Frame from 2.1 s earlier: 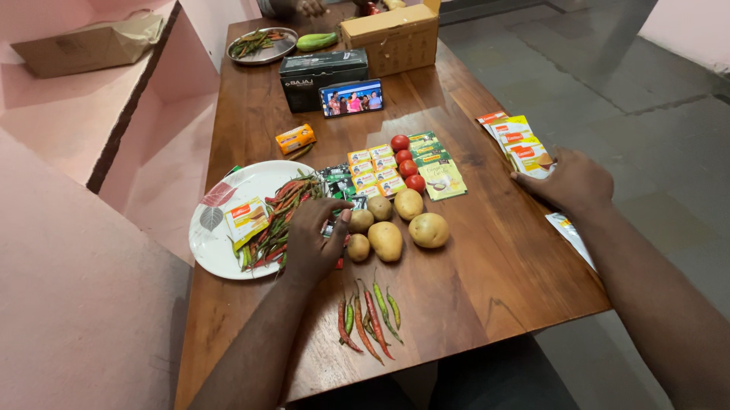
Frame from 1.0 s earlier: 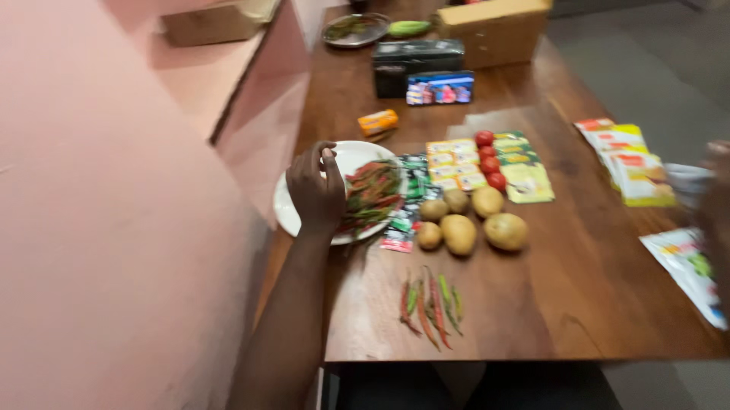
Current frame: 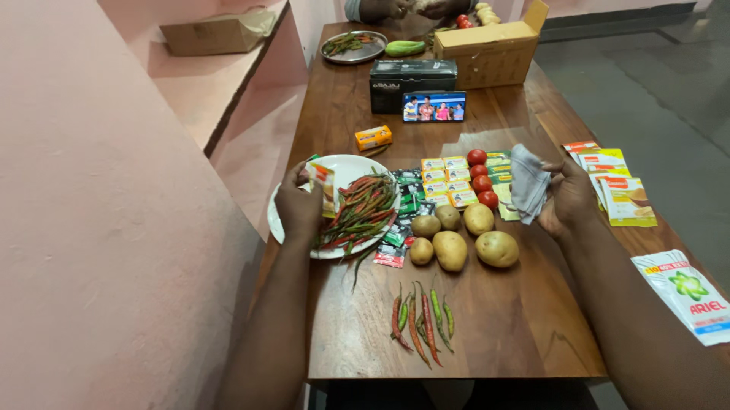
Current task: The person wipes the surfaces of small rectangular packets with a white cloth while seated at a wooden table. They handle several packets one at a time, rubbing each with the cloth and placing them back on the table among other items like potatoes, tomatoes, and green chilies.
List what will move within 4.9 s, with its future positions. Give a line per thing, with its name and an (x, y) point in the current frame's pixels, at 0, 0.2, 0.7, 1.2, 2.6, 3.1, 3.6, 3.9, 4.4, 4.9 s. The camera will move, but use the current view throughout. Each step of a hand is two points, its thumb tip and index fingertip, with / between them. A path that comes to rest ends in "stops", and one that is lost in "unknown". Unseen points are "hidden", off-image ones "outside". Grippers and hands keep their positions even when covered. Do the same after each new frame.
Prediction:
yellow and white spice packet: (323, 189) (325, 181) (439, 243) (430, 233) (435, 217) (423, 212) (433, 217) (437, 220) (446, 218) (435, 217)
white cloth: (528, 183) (530, 177) (440, 209) (424, 225) (467, 218) (494, 216) (474, 229) (473, 230) (480, 228) (476, 237)
left hand: (319, 180)/(302, 163) (318, 165)/(312, 164) (419, 211)/(435, 205) (400, 208)/(429, 204) (436, 226)/(432, 206) (421, 215)/(414, 193) (424, 212)/(427, 203) (425, 213)/(426, 212) (415, 209)/(425, 201) (410, 204)/(431, 211)
right hand: (549, 167)/(523, 158) (538, 172)/(533, 158) (463, 225)/(448, 200) (442, 257)/(424, 234) (463, 215)/(463, 198) (493, 197)/(482, 192) (463, 216)/(463, 211) (464, 218)/(463, 211) (470, 216)/(472, 205) (456, 243)/(446, 230)

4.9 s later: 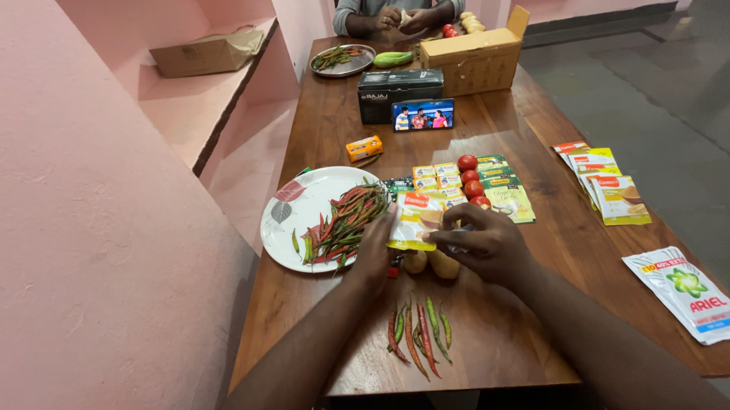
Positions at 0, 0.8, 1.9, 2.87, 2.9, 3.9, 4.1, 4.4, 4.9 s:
yellow and white spice packet: (416, 221) (412, 229) (424, 262) (401, 226) (398, 228) (412, 219) (404, 219) (409, 227) (413, 229)
white cloth: (459, 238) (466, 197) (414, 237) (408, 250) (405, 251) (461, 203) (460, 202) (439, 206) (439, 209)
left hand: (393, 209)/(415, 214) (405, 224)/(408, 211) (370, 211)/(431, 216) (378, 205)/(407, 190) (377, 204)/(405, 188) (409, 220)/(408, 210) (397, 214)/(405, 207) (401, 218)/(417, 205) (401, 215)/(424, 196)
right hand: (440, 245)/(428, 233) (463, 213)/(467, 186) (429, 254)/(409, 227) (426, 269)/(398, 244) (422, 273)/(395, 246) (449, 214)/(451, 200) (456, 204)/(461, 184) (452, 219)/(446, 200) (450, 224)/(441, 206)

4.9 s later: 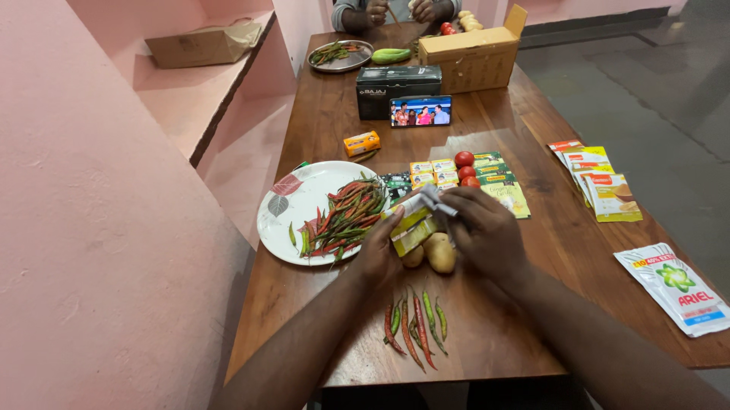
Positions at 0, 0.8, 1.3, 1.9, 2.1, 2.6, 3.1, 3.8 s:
white cloth: (438, 204) (419, 232) (422, 235) (445, 211) (431, 229) (431, 232) (426, 239) (436, 226)
right hand: (448, 219)/(440, 200) (429, 244)/(419, 225) (432, 242)/(423, 222) (441, 221)/(442, 203) (435, 238)/(427, 218) (435, 235)/(429, 216) (432, 242)/(424, 225) (437, 231)/(435, 214)

